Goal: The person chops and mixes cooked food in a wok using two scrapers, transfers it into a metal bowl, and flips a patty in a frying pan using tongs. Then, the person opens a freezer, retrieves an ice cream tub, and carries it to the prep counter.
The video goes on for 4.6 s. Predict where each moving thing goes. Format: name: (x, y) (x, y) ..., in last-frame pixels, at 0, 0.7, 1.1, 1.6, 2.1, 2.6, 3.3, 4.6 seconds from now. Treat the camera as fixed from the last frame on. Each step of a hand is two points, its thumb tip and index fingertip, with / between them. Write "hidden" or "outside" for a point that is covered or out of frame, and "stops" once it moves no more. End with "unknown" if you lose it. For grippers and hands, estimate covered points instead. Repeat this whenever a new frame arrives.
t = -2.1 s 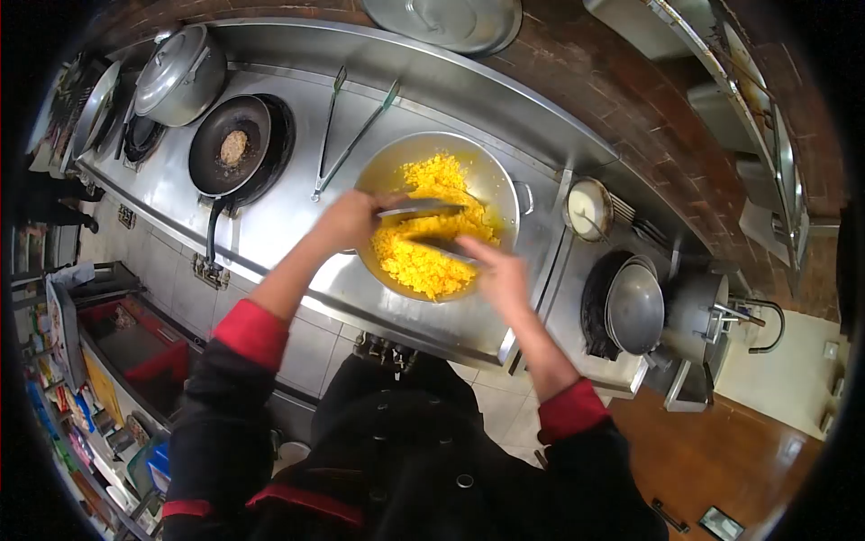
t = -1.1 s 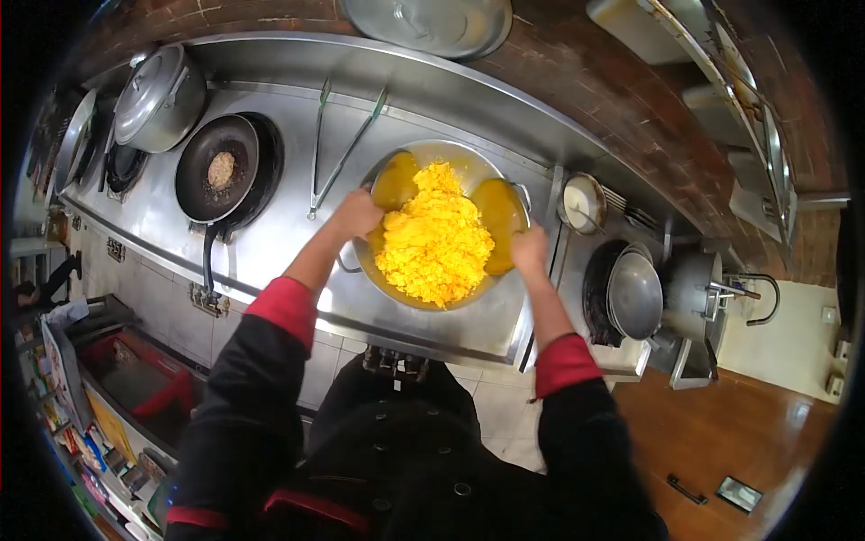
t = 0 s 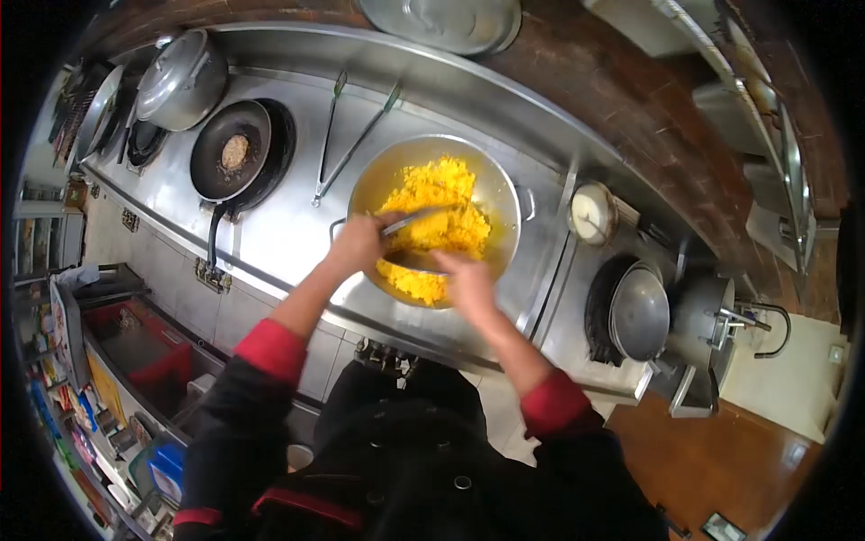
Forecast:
round metal plate scraper: (416, 218) (373, 233) (387, 208) (431, 222) (432, 195) (399, 168) (414, 184) (402, 202)
round metal plate scraper: (416, 261) (443, 184) (430, 186) (433, 251) (450, 237) (523, 234) (462, 231) (431, 260)
yellow cooked rice: (435, 227) (430, 236) (452, 242) (445, 233) (435, 239) (434, 233) (419, 235) (430, 229)
left hand: (385, 227)/(400, 208) (390, 250)/(384, 236) (380, 248)/(372, 212) (397, 228)/(408, 201) (395, 202)/(418, 184) (380, 181)/(382, 169) (376, 196)/(396, 170) (371, 217)/(380, 202)
right hand: (458, 260)/(440, 239) (468, 167)/(463, 161) (509, 183)/(477, 164) (481, 244)/(459, 230) (487, 254)/(468, 225) (527, 240)/(534, 220) (482, 249)/(475, 221) (466, 273)/(447, 252)

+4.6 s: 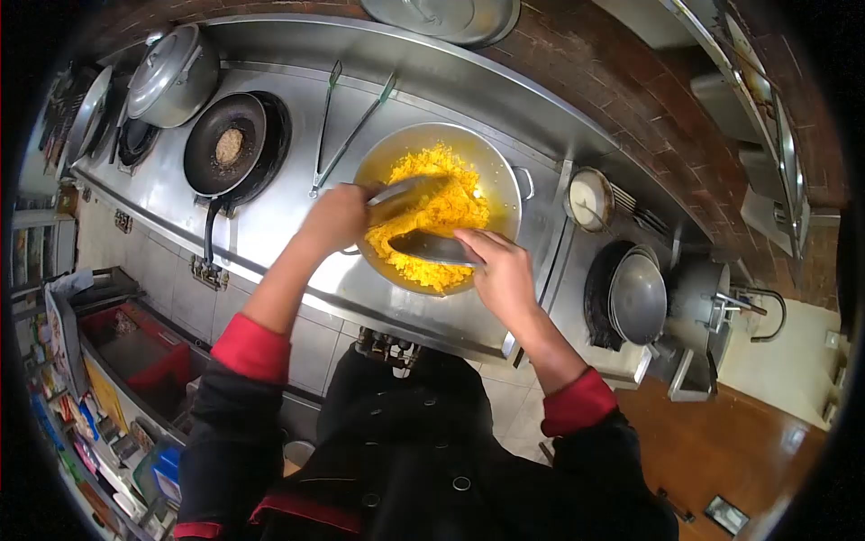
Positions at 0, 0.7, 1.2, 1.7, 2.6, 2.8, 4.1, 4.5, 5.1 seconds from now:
round metal plate scraper: (406, 189) (410, 185) (402, 202) (402, 202) (402, 202) (402, 202) (402, 202) (412, 184) (381, 186)
round metal plate scraper: (432, 248) (452, 187) (446, 227) (469, 220) (469, 220) (469, 220) (458, 225) (510, 177) (486, 197)
steel mixing bowl: hidden hidden outside outside (239, 316) (252, 290) (272, 238) stops
yellow cooked rice: (432, 216) (439, 233) (431, 221) (431, 221) (431, 221) (431, 221) (431, 221) (431, 221) (434, 214)
left hand: (375, 205)/(383, 190) (387, 218)/(385, 202) (308, 381)/(274, 355) outside/(322, 524) (264, 339)/(259, 323) (278, 340)/(277, 333) (309, 301)/(300, 278) (402, 208)/(383, 167) (384, 200)/(385, 192)
right hand: (472, 258)/(453, 238) (501, 190)/(480, 180) (432, 292)/(402, 263) (319, 478)/(297, 470) (437, 426)/(426, 410) (462, 398)/(452, 380) (504, 214)/(481, 203) (542, 177)/(538, 150) (496, 202)/(496, 194)

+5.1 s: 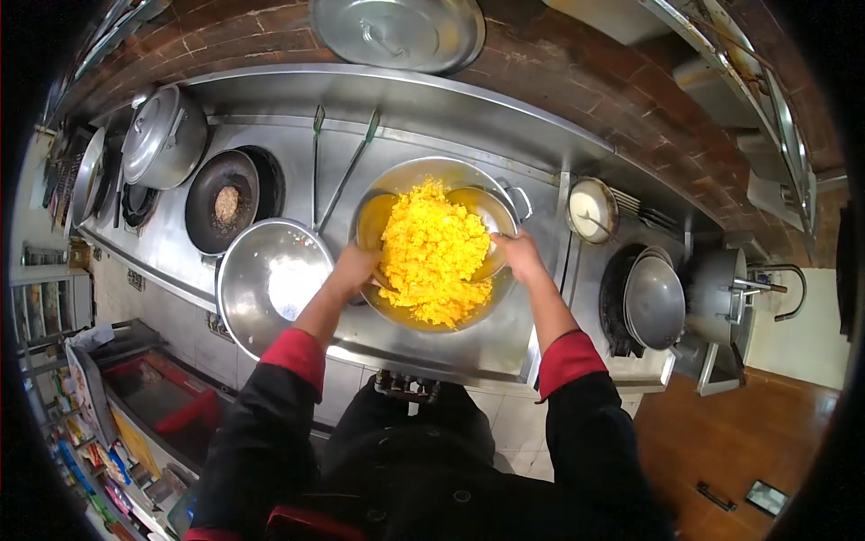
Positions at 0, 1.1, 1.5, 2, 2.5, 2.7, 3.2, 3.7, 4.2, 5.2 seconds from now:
round metal plate scraper: (378, 230) (426, 208) (243, 282) (244, 322) (254, 327) (278, 298) (357, 227) (400, 255) (403, 232) (234, 326)
round metal plate scraper: (484, 226) (519, 193) (308, 231) (224, 319) (413, 186) (430, 212) (448, 225) (484, 252) (482, 222) (282, 287)
yellow cooked rice: (434, 252) (471, 207) (291, 265) (288, 285) stops
left hand: (381, 247)/(382, 236) (403, 236)/(405, 206) (232, 322)/(233, 293) (232, 350)/(208, 331) (239, 370)/(227, 339) (257, 345)/(247, 311) (328, 255)/(322, 220) (401, 287)/(390, 265) (401, 275)/(383, 240) (223, 365)/(196, 334)
right hand: (494, 231)/(494, 222) (532, 200)/(530, 189) (315, 234)/(313, 214) (234, 317)/(215, 291) (435, 170)/(407, 153) (454, 189)/(428, 184) (471, 210)/(444, 201) (499, 269)/(497, 256) (497, 243)/(495, 225) (298, 289)/(289, 260)

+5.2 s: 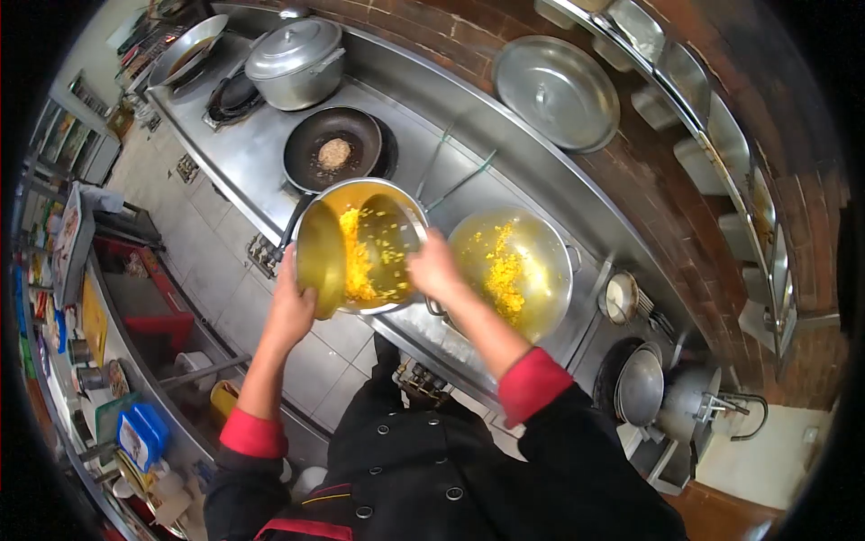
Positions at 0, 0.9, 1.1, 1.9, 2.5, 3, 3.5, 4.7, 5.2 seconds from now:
round metal plate scraper: (319, 257) (469, 276) (469, 307) (317, 251) (494, 307) (501, 300) stops
round metal plate scraper: (389, 246) (536, 293) (530, 314) (453, 246) (495, 317) (495, 317) hidden hidden hidden
steel mixing bowl: (361, 245) (361, 245) (361, 245) (361, 245) (361, 245) (363, 245) (263, 450) outside outside
yellow cooked rice: (357, 257) (357, 257) (357, 257) (357, 257) (357, 257) (366, 250) (271, 445) outside outside
left hand: (303, 284)/(290, 242) (473, 286)/(471, 274) (487, 321)/(472, 305) (311, 277)/(294, 244) (455, 316)/(451, 300) (323, 273)/(325, 275) (273, 488)/(273, 483) (293, 512)/(286, 497) outside
right hand: (416, 253)/(416, 227) (561, 299)/(558, 291) (544, 331)/(547, 320) (474, 268)/(485, 237) (494, 402)/(509, 389) (445, 438)/(446, 424) (432, 443)/(426, 431) (359, 447)/(369, 444) (323, 435)/(322, 427)

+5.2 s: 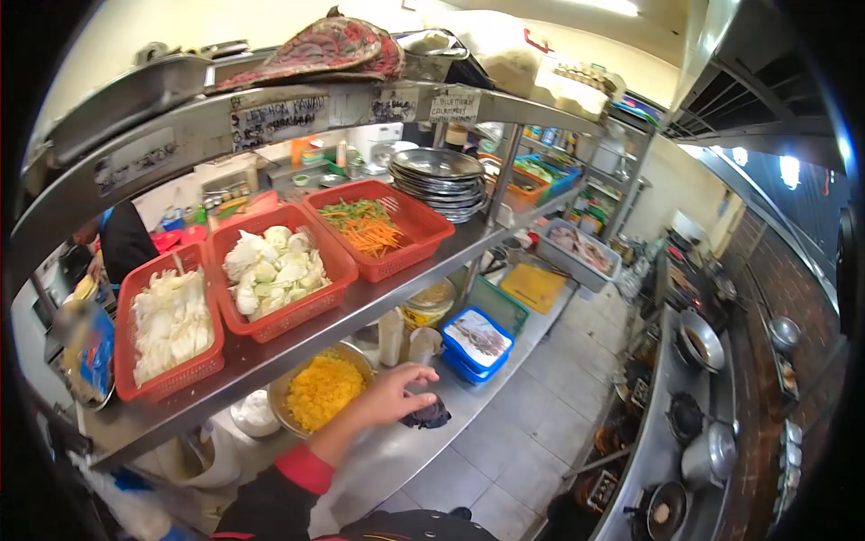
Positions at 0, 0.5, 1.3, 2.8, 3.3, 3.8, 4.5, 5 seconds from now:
red patterned pot holder: (322, 49) (410, 167) (526, 346) hidden hidden hidden hidden hidden

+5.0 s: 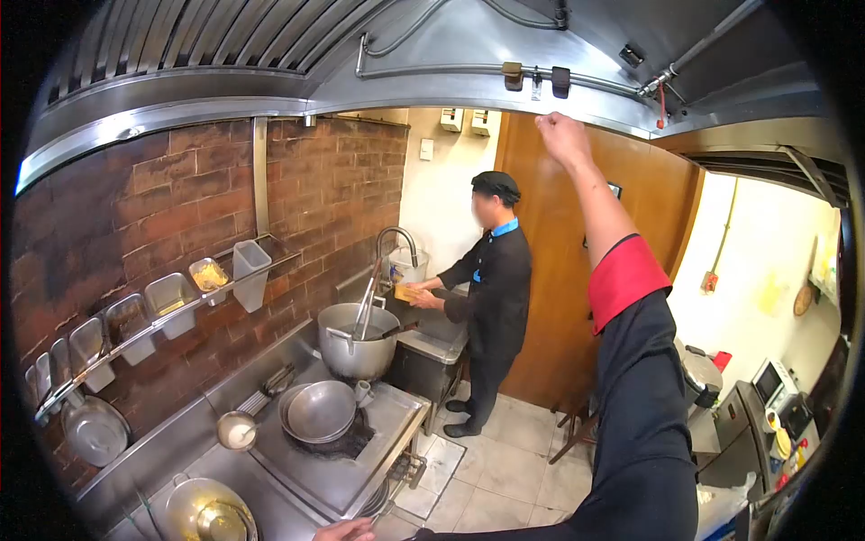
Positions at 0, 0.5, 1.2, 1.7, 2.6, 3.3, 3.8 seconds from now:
round metal plate scraper: (220, 523) (220, 523) (220, 523) (220, 523) (227, 533) (374, 479) (446, 407)
round metal plate scraper: hidden hidden hidden (224, 524) (237, 537) (386, 480) (463, 405)
large two-handled metal wok: (211, 513) (211, 513) (211, 513) (211, 513) (221, 534) (363, 480) (438, 403)
left hand: (371, 536)/(369, 522) (350, 502)/(338, 491) (352, 449)/(333, 440) outside outside (358, 525)/(360, 529) (434, 425)/(433, 431)
right hand: (536, 116)/(543, 112) (505, 66)/(510, 54) (330, 240)/(331, 229) (328, 488)/(316, 482) (468, 513)/(469, 510) (519, 474)/(514, 473) (559, 507)/(554, 504)

